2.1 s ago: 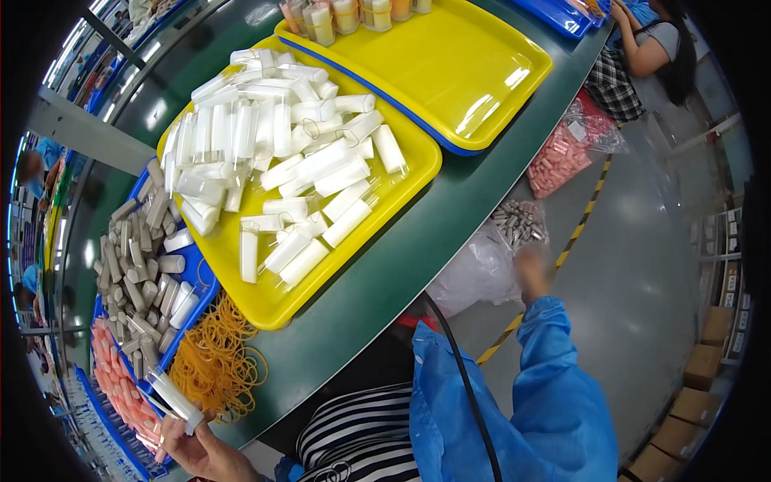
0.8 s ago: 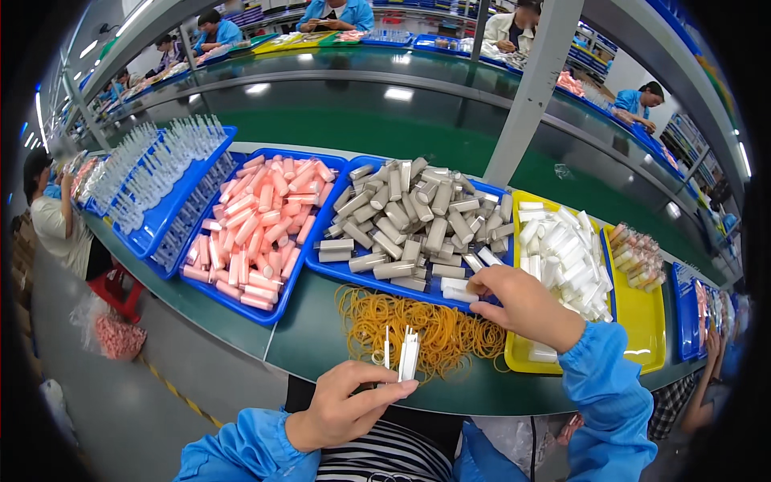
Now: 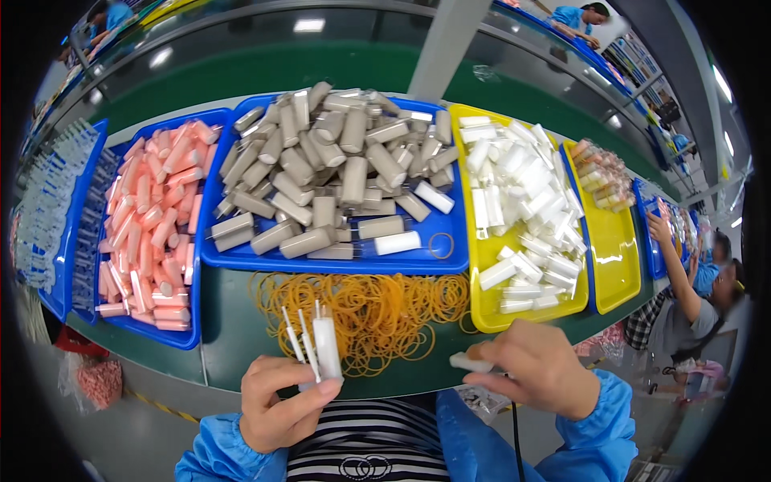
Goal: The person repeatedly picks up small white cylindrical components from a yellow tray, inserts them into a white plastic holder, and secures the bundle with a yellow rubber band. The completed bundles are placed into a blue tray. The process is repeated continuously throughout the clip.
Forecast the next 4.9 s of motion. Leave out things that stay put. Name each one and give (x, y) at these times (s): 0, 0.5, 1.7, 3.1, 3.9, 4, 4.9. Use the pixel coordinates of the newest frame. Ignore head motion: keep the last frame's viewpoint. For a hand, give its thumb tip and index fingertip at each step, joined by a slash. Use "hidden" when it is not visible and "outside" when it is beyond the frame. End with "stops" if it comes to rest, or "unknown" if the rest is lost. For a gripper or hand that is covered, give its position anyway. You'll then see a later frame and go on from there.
white pronged holder with tubes: (323, 349) (347, 363) (340, 351) (398, 378) (247, 345) (239, 345) (316, 367)
white tube: (472, 363) (524, 318) hidden hidden hidden hidden hidden
white tube: (396, 243) (396, 243) (472, 218) hidden hidden hidden hidden
gray tube: (381, 227) (381, 227) (381, 227) (437, 330) (251, 335) (242, 335) (334, 368)
left hand: (326, 389)/(337, 386) (344, 400)/(365, 399) (335, 387)/(352, 385) (374, 414)/(401, 407) (282, 377)/(259, 371) (276, 373)/(252, 367) (322, 408)/(342, 402)
right hand: (477, 379)/(479, 354) (533, 311)/(523, 302) (482, 234)/(470, 202) (426, 277)/(428, 309) (208, 252)/(184, 243) (196, 244)/(174, 236) (326, 280)/(307, 241)

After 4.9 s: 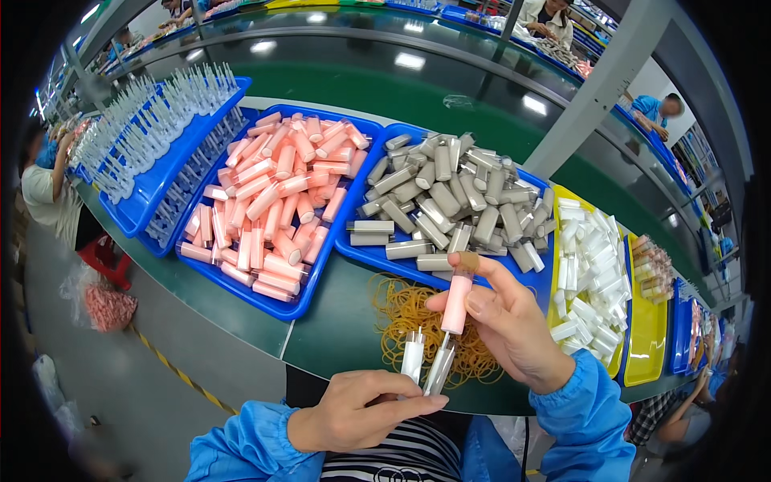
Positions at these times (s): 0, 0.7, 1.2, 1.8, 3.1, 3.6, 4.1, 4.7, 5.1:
white pronged holder with tubes: (419, 365) (426, 364) (416, 379) (437, 403) (397, 352) (472, 363) (406, 320) (485, 378) (472, 359)
gray tube: (440, 368) hidden hidden hidden (380, 342) hidden hidden hidden hidden
pink tube: (457, 302) (447, 371) (435, 383) (453, 405) (410, 342) hidden hidden hidden hidden
yellow rubber band: hidden hidden hidden hidden (549, 298) (507, 353) (486, 341) (468, 372) (470, 366)
left hand: (404, 405)/(439, 397) (417, 397)/(427, 391) (452, 405)/(456, 372) (459, 426)/(466, 416) (455, 364)/(438, 347) (497, 386)/(492, 376) (456, 323)/(437, 294) (489, 379)/(480, 286) (502, 387)/(494, 350)
right hand: (473, 291)/(450, 260) (455, 377)/(450, 336) (442, 397)/(435, 362) (449, 433)/(454, 377) (563, 313)/(566, 312) (490, 398)/(496, 347) (641, 341)/(615, 328) (463, 404)/(475, 346) (475, 399)/(497, 335)

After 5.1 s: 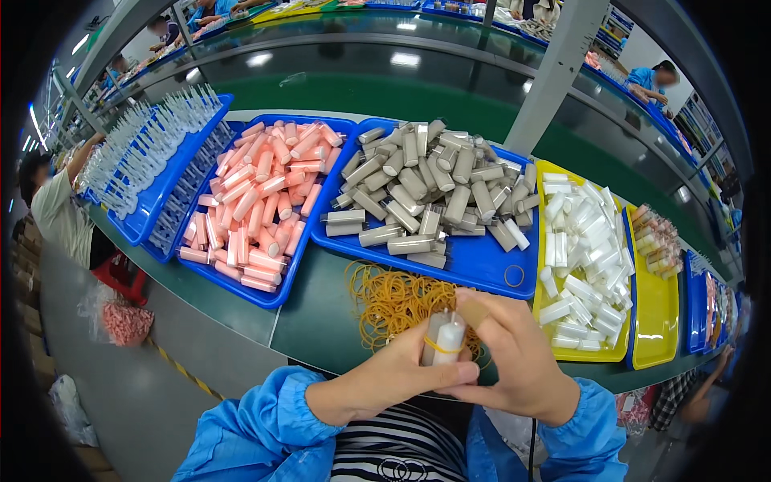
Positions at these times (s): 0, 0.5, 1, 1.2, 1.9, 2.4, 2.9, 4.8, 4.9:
white pronged holder with tubes: (445, 341) (463, 359) (670, 263) (658, 255) hidden hidden hidden hidden hidden
yellow rubber band: (442, 348) (463, 359) hidden hidden hidden hidden hidden hidden hidden
white pronged holder with tubes: hidden hidden hidden hidden hidden (151, 162) (143, 184) (463, 386) (461, 386)
white tube: hidden hidden hidden hidden hidden (551, 312) (559, 290) (526, 346) (526, 346)
left hand: (476, 370)/(474, 332) (452, 377)/(460, 334) (445, 376)/(457, 320) (424, 356)/(425, 304) (154, 185)/(156, 180) (151, 168)/(152, 157) (143, 198)/(141, 178) (450, 403)/(456, 380) (450, 404)/(457, 381)
right hand: (452, 383)/(462, 313) (457, 397)/(470, 316) (662, 272)/(681, 256) (651, 260)/(665, 248) (680, 279)/(688, 265) (567, 329)/(569, 310) (559, 311)/(566, 292) (557, 316)/(525, 296) (558, 319)/(528, 297)

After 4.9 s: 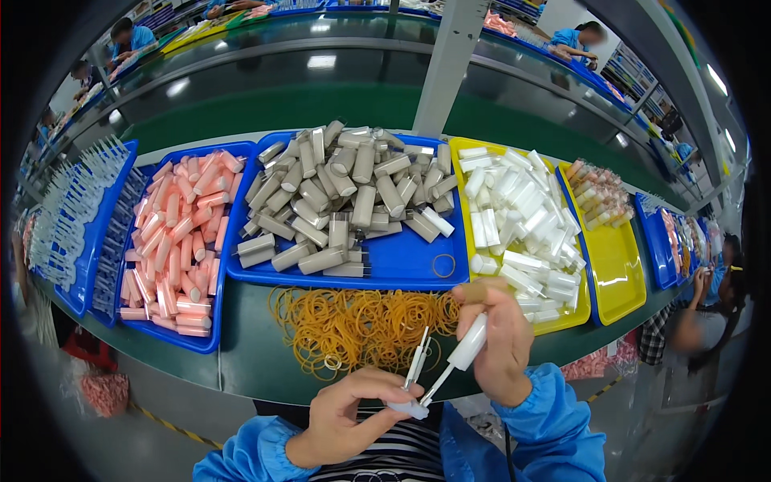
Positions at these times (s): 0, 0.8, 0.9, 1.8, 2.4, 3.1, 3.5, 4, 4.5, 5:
white pronged holder with tubes: (411, 395) (388, 372) (385, 370) (395, 377) (275, 353) (287, 363) (357, 379) (364, 382) (357, 377) (364, 379)
white tube: (469, 342) (403, 351) (399, 349) (313, 348) (265, 343) (273, 350) (345, 369) (352, 372) (346, 365) (361, 380)
gray tube: (422, 225) (422, 225) (420, 232) (411, 352) (266, 341) (279, 357) (361, 383) (368, 384) hidden hidden
pink tube: hidden hidden hidden hidden hidden (295, 282) (394, 311) (403, 324) (372, 383) hidden
left hand: (406, 414)/(404, 392) (380, 394)/(378, 379) (378, 392)/(376, 377) (388, 397)/(387, 382) (291, 375)/(271, 364) (300, 391)/(292, 380) (352, 417)/(361, 409) (357, 419)/(369, 411) (361, 406)/(335, 377) (403, 388)/(401, 363)
right hand: (497, 308)/(459, 290) (431, 228)/(436, 212) (430, 236)/(431, 220) (424, 352)/(422, 295) (255, 254)/(229, 241) (299, 259)/(280, 240) (401, 274)/(366, 262) (415, 289)/(381, 272) (387, 363)/(350, 336) (382, 411)/(358, 354)

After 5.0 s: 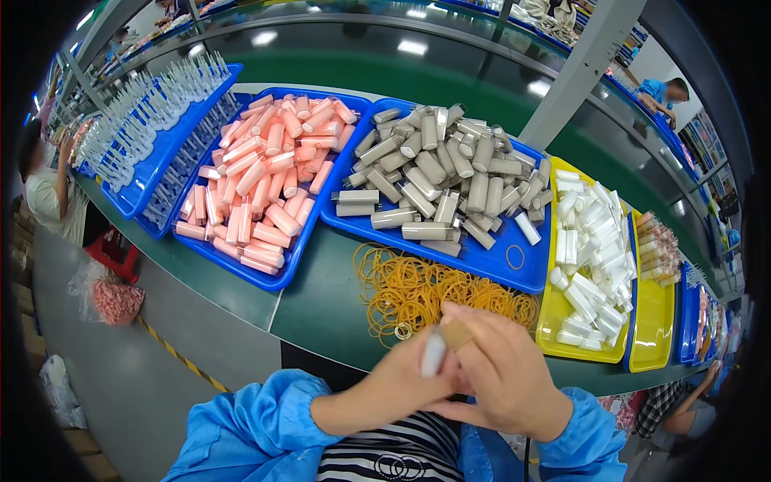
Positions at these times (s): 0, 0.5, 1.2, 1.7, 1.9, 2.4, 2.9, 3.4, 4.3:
white pronged holder with tubes: (435, 354) (444, 389) (378, 329) (448, 315) (464, 348) (334, 257) (456, 406) (415, 322) (478, 357)
white tube: (432, 354) (443, 390) (380, 340) (446, 327) hidden hidden hidden hidden hidden
yellow rubber band: hidden hidden (518, 268) (502, 345) (499, 347) (437, 316) (548, 291) (423, 377) (453, 358)
left hand: (466, 372)/(467, 349) (469, 411)/(481, 398) (420, 350)/(406, 330) (488, 348)/(472, 335) (484, 384)/(485, 365) (372, 283)/(365, 283) (484, 400)/(509, 348) (456, 382)/(454, 355) (477, 365)/(485, 268)
right hand: (444, 390)/(450, 327) (446, 404)/(451, 366) (535, 290)/(542, 282) (527, 330)/(528, 284) (460, 381)/(475, 297) (513, 398)/(507, 346) (504, 358)/(536, 245) (453, 434)/(454, 395) (453, 379)/(473, 332)

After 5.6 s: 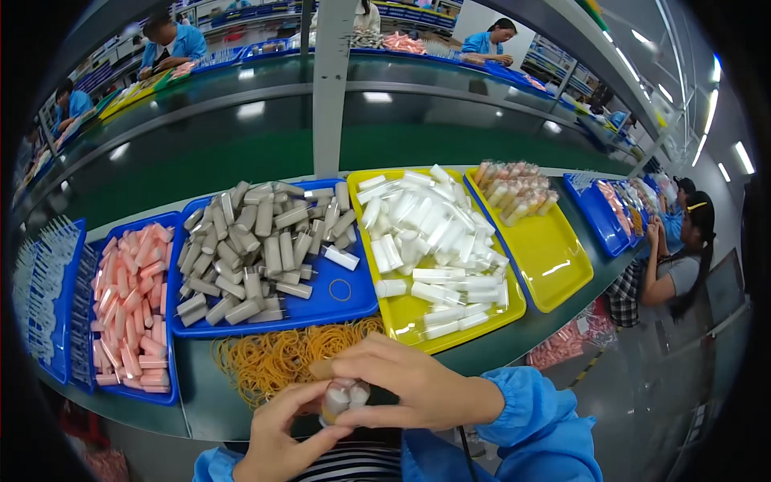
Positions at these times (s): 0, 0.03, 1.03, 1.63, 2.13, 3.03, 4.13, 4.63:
white pronged holder: hidden hidden hidden hidden hidden (67, 307) (292, 395) (266, 386)
white tube: hidden hidden hidden hidden hidden (435, 256) (303, 378) (272, 370)
left hand: (342, 425)/(323, 379) (350, 427)/(330, 379) (288, 397)/(287, 372) (200, 385)/(197, 369) (74, 357)/(71, 351) (82, 322)/(73, 309) (295, 414)/(285, 402) (278, 408)/(268, 392)
right hand: (349, 428)/(324, 359) (358, 422)/(335, 360) (509, 226)/(522, 225) (482, 270)/(489, 263) (441, 285)/(433, 265) (413, 266)/(413, 237) (308, 361)/(292, 324) (329, 296)/(316, 280)

